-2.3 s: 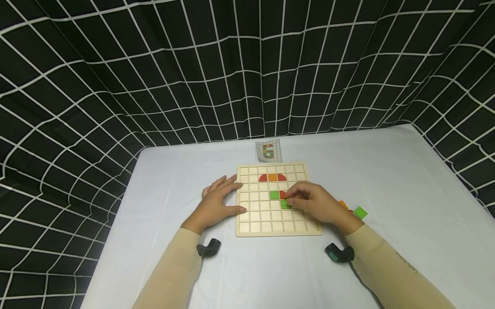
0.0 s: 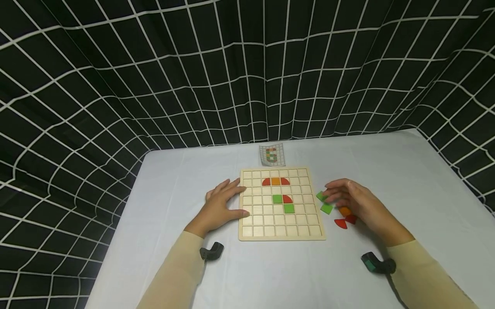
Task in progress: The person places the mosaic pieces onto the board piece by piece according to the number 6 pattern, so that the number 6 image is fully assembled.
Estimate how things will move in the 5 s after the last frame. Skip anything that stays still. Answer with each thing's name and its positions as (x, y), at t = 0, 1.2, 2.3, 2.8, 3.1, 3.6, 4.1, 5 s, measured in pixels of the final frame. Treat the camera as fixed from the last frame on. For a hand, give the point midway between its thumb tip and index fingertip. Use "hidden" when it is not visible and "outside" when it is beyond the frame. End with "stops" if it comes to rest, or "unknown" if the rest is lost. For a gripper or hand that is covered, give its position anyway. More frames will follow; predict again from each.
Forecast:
red quarter-circle tile: (341, 223) (341, 222) (339, 218) (337, 218) (338, 215) (339, 214) (342, 205) (342, 203)
right hand: (340, 185) (342, 220) (343, 220) (343, 221) (342, 217) (342, 217) (343, 209) (342, 206)

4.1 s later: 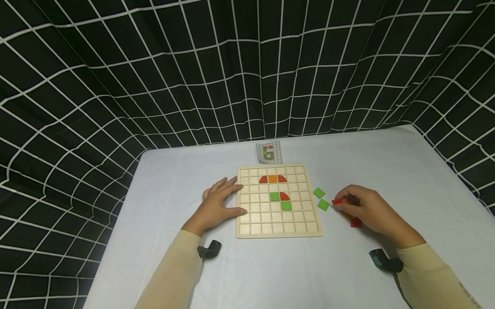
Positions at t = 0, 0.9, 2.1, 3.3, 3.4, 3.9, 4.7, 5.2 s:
red quarter-circle tile: (338, 202) (338, 200) (317, 210) (293, 217) (292, 217) (287, 217) stops
right hand: (340, 205) (338, 203) (324, 210) (301, 215) (300, 215) (295, 214) stops

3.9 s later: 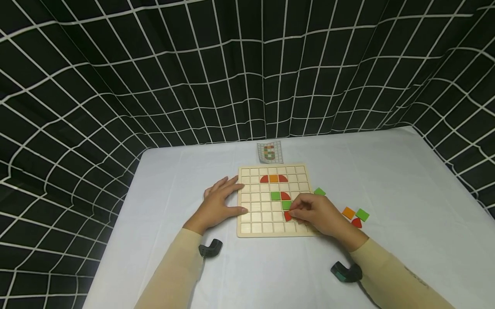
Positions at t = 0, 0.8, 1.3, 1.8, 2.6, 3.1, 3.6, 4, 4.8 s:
right hand: (296, 213) (295, 214) (295, 212) (296, 208) (313, 186) (322, 181) (326, 179) (328, 183) (325, 193)

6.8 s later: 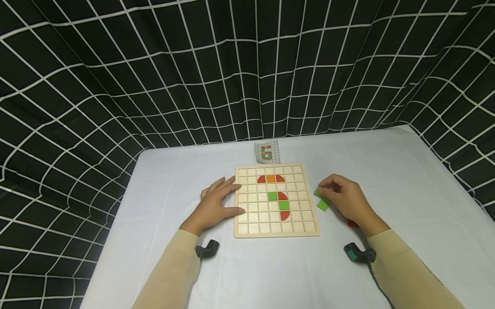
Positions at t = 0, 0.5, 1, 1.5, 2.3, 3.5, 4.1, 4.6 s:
green square tile: (318, 192) (317, 193) (314, 191) (306, 197) (289, 208) (276, 216) stops
right hand: (325, 188) (324, 188) (320, 188) (311, 193) (295, 206) (282, 216) stops

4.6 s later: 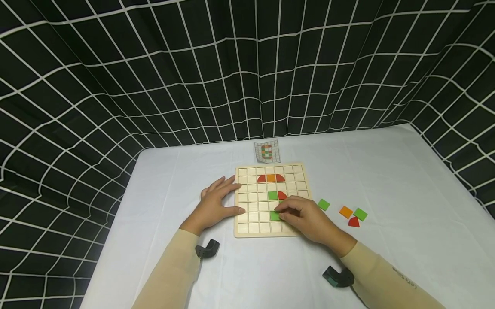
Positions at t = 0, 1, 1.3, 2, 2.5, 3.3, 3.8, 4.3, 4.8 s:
red quarter-circle tile: (353, 221) (353, 221) (353, 221) (353, 221) (353, 221) (353, 221) (353, 222) (345, 202) (346, 199)
orange square tile: (346, 211) (346, 211) (346, 211) (346, 211) (346, 211) (346, 211) (346, 211) (335, 200) (334, 200)
right hand: (282, 215) (296, 196) (303, 191) (325, 181) (344, 175) (350, 204) (353, 212) (349, 204) (349, 201)

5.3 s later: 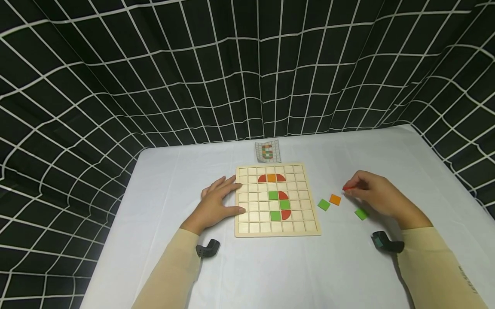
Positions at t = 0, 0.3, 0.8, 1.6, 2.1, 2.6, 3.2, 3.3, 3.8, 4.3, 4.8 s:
red quarter-circle tile: (347, 188) (350, 183) (343, 185) (337, 185) (325, 189) (308, 194) (294, 205) (292, 206) (281, 215) (273, 218) (263, 215)
right hand: (350, 191) (348, 186) (347, 187) (335, 189) (328, 193) (313, 197) (300, 207) (298, 208) (287, 219) (279, 220) (271, 215)

